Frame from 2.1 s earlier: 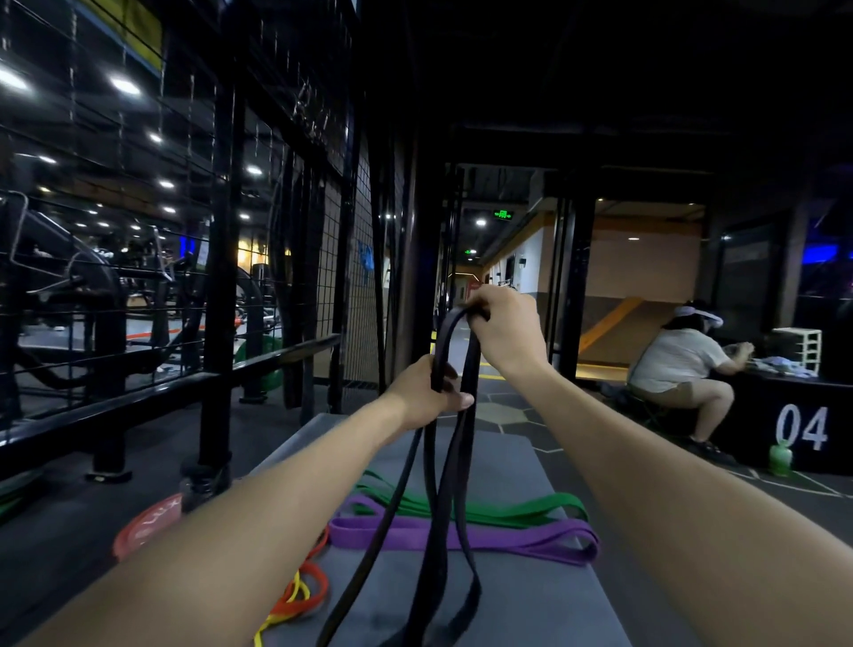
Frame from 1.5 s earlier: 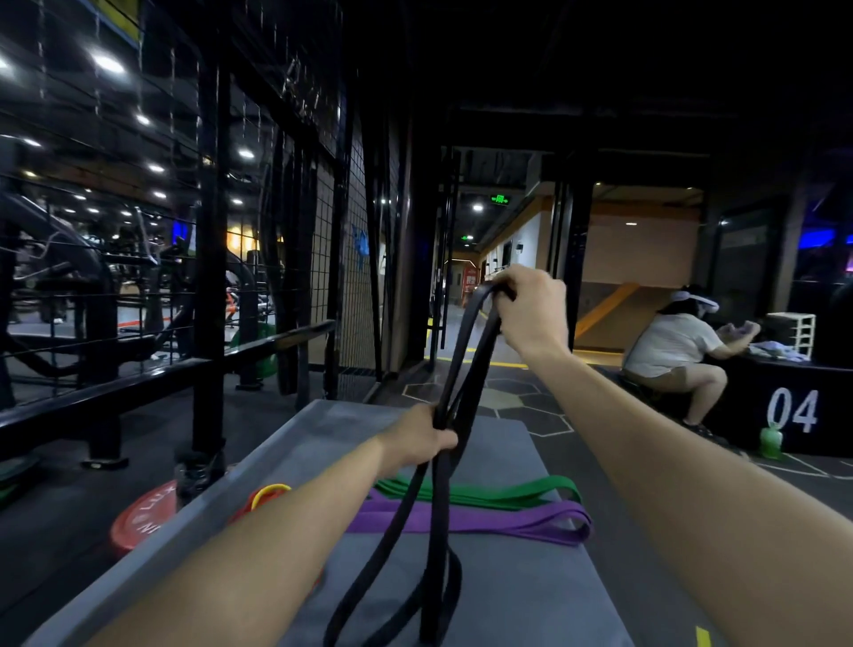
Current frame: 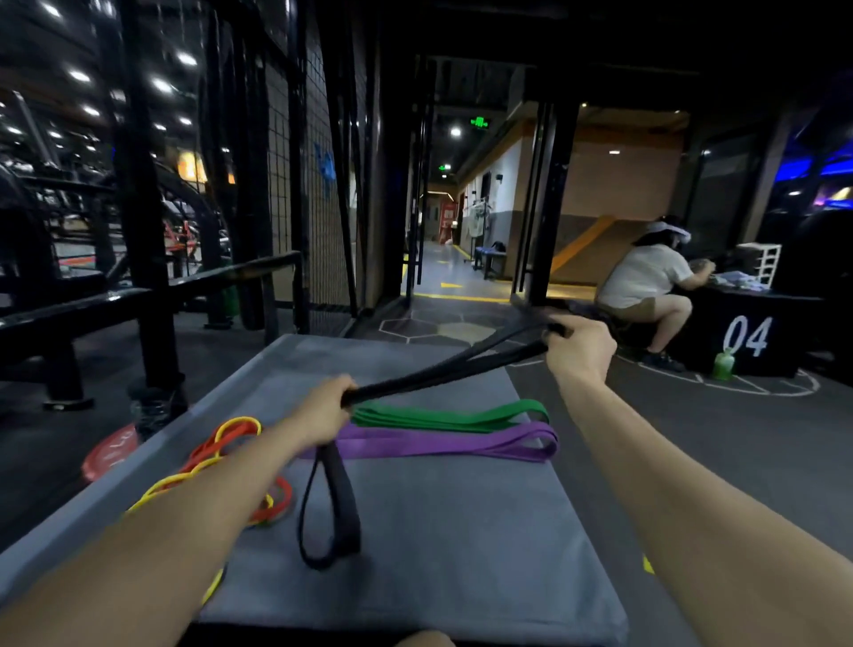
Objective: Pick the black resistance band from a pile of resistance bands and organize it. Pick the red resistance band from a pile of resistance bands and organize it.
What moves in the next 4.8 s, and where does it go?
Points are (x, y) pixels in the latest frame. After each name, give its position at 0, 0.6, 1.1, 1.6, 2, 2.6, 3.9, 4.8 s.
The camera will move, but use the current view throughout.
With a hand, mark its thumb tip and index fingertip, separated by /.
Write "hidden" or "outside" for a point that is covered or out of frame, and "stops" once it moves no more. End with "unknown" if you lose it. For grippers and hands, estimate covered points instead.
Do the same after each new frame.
black resistance band: (420, 380) (425, 454) (433, 467) (426, 466) (418, 466) (403, 465) (366, 469) (366, 469)
left hand: (343, 409)/(354, 405) (396, 454)/(397, 454) (415, 487)/(412, 463) (413, 464)/(414, 457) (409, 471)/(417, 456) (335, 461)/(340, 444) (239, 484)/(234, 467) (175, 481)/(153, 459)
right hand: (556, 333)/(553, 317) (557, 462)/(549, 463) (565, 475)/(554, 462) (515, 464)/(525, 451) (431, 482)/(427, 470) (428, 471)/(433, 459) (300, 472)/(311, 454) (247, 469)/(252, 451)

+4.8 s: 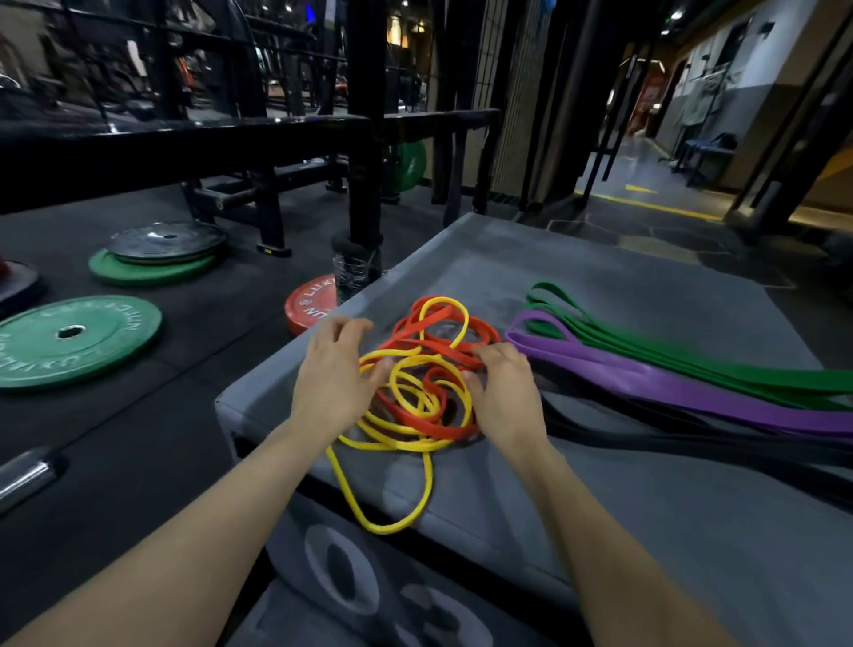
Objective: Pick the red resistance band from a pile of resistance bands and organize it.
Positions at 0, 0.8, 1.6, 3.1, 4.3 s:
red resistance band: (433, 367) (383, 363) (387, 373) (432, 365) (372, 326)
thin yellow resistance band: (400, 407) (334, 407) (355, 435) (374, 415) (345, 398)
left hand: (392, 358)/(370, 325) (313, 376)/(304, 359) (360, 401)/(363, 371) (439, 360)/(418, 334) (314, 274)/(310, 293)
right hand: (468, 367)/(472, 345) (381, 378)/(377, 366) (393, 345)/(391, 357) (442, 358)/(445, 319) (413, 284)/(419, 285)

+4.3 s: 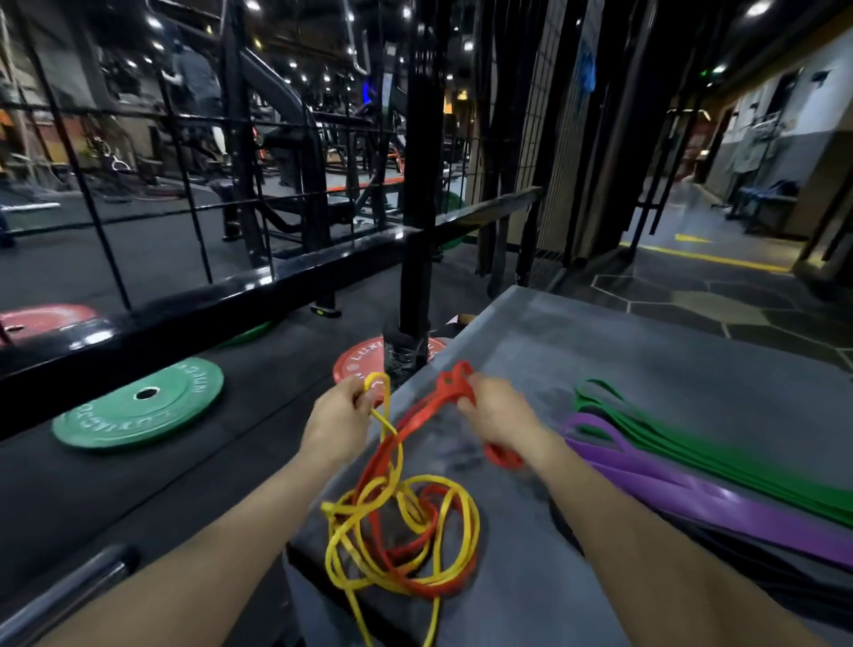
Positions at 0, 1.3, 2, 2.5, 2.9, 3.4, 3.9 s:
red resistance band: (420, 434) (523, 252) (635, 183) (672, 445) (703, 637) outside outside
thin yellow resistance band: (393, 514) (460, 457) (412, 420) (414, 500) (410, 549) (412, 564) (462, 580)
left hand: (368, 388)/(364, 408) (507, 276)/(510, 292) (414, 290)/(419, 299) (443, 388)/(441, 398) (490, 519)/(484, 517) (490, 545)/(486, 532) (471, 523)/(441, 514)
right hand: (461, 396)/(466, 393) (580, 91)/(559, 116) (725, 128)/(714, 151) (712, 452)/(754, 503) outside (517, 595)/(505, 510) (529, 497)/(529, 516)

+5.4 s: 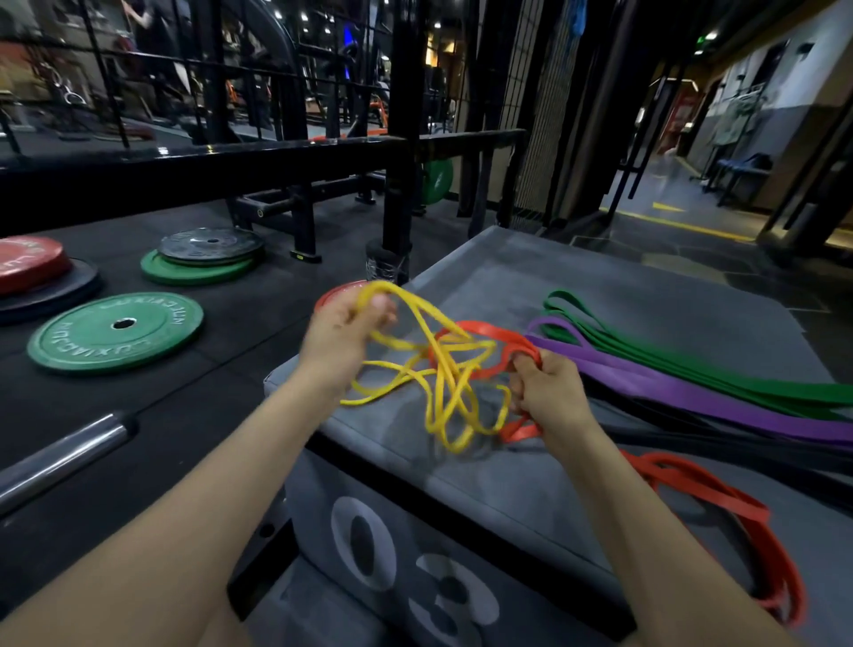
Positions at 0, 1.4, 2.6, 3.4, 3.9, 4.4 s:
thin yellow resistance band: (433, 374) (381, 361) (395, 381) (376, 372) (360, 368) (385, 363)
left hand: (381, 298)/(394, 304) (314, 295)/(332, 309) (375, 299)/(392, 319) (340, 316)/(342, 333) (444, 398)/(449, 365) (429, 279)/(413, 304)
right hand: (519, 357)/(516, 373) (484, 369)/(481, 371) (471, 378)/(476, 378) (506, 366)/(502, 379) (498, 363)/(495, 374) (490, 333)/(484, 341)

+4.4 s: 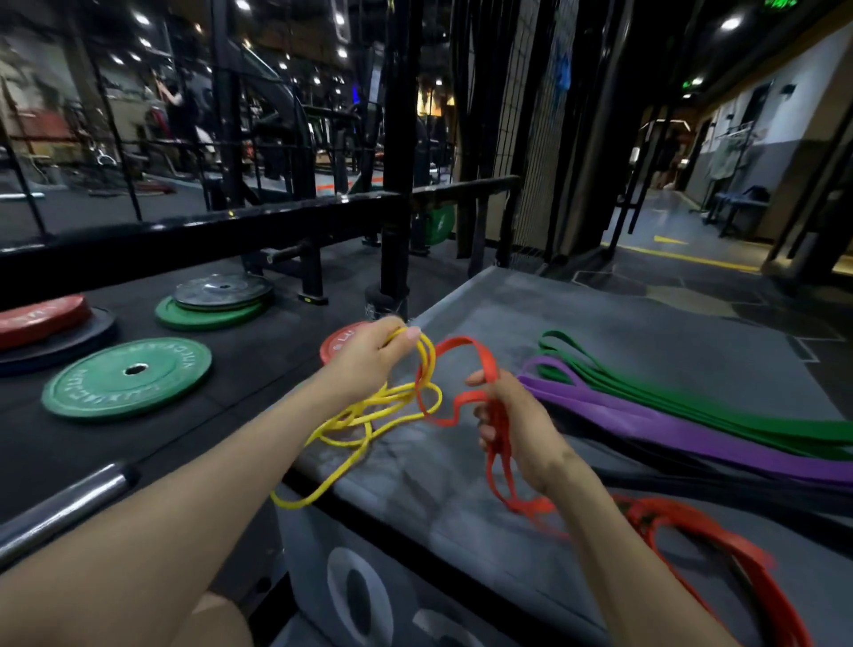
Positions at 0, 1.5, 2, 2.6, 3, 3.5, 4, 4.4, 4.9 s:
red resistance band: (626, 510) (653, 540) (640, 549) (781, 528) (618, 284) (658, 178) (671, 192) (683, 212) (846, 268)
left hand: (416, 327)/(400, 352) (522, 440)/(527, 437) (526, 403)/(533, 402) outside unknown
right hand: (474, 380)/(469, 387) (543, 383)/(541, 430) (573, 386)/(558, 428) (637, 192)/(652, 246) unknown

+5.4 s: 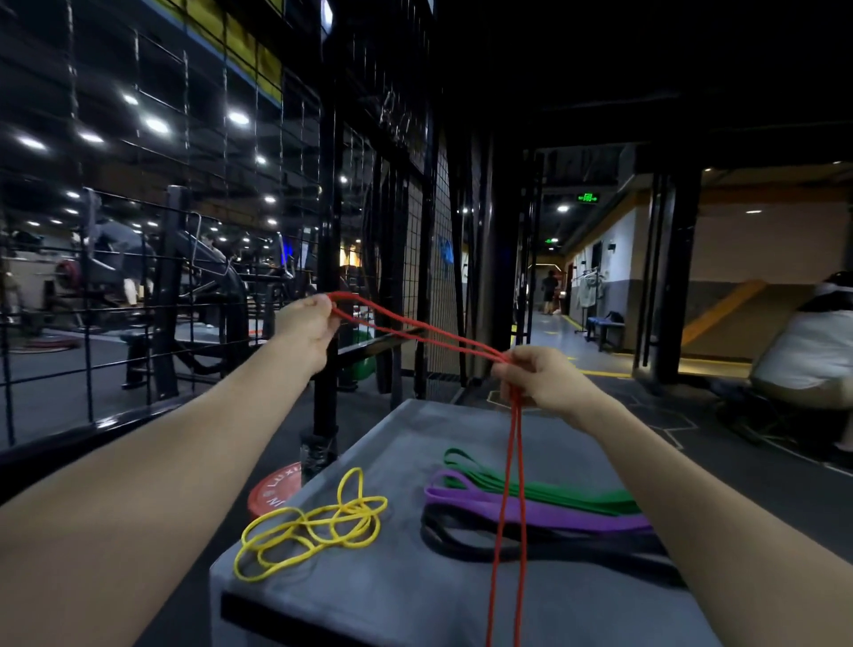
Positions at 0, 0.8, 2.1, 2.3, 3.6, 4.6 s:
red resistance band: (514, 420) (487, 478) (469, 501) (464, 477) (474, 499) (481, 506)
left hand: (330, 303)/(338, 299) (454, 345)/(450, 367) (470, 354)/(471, 376) (426, 333)/(432, 354) (477, 365)/(485, 370) (475, 376)/(495, 388)
right hand: (494, 365)/(495, 375) (463, 383)/(469, 391) (484, 387)/(489, 399) (490, 393)/(483, 399) (492, 356)/(484, 371) (494, 382)/(479, 382)

